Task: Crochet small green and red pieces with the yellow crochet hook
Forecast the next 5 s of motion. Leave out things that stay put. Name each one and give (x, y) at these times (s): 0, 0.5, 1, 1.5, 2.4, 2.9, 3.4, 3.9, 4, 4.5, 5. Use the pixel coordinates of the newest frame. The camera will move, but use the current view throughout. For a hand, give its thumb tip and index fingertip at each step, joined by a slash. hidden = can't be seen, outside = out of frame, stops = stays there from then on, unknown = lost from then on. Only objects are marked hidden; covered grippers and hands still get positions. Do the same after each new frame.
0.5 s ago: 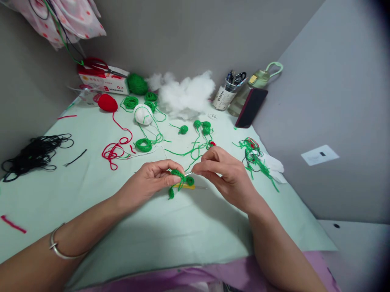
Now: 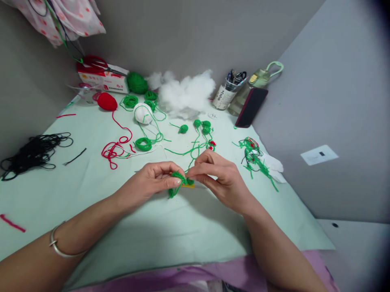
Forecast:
metal yarn needle: (186, 174) (213, 159) (243, 142) (277, 122) (192, 173) (188, 174) hidden hidden hidden (197, 171) (194, 174)
left hand: (184, 180)/(184, 181) (182, 173)/(178, 176) (180, 179)/(175, 178) (183, 177)/(181, 177) (183, 179)/(185, 178) (184, 176)/(184, 177) (183, 177)/(179, 178) (185, 183)/(178, 180) (184, 183)/(177, 181) (185, 179)/(183, 178) (184, 180)/(185, 179)
right hand: (193, 173)/(186, 177) (183, 175)/(176, 172) (210, 153)/(208, 164) (266, 131)/(263, 133) (201, 167)/(192, 173) (195, 170)/(187, 175) (185, 178)/(177, 176) (231, 147)/(227, 155) (267, 132)/(262, 139) (206, 167)/(200, 171) (202, 169)/(195, 175)

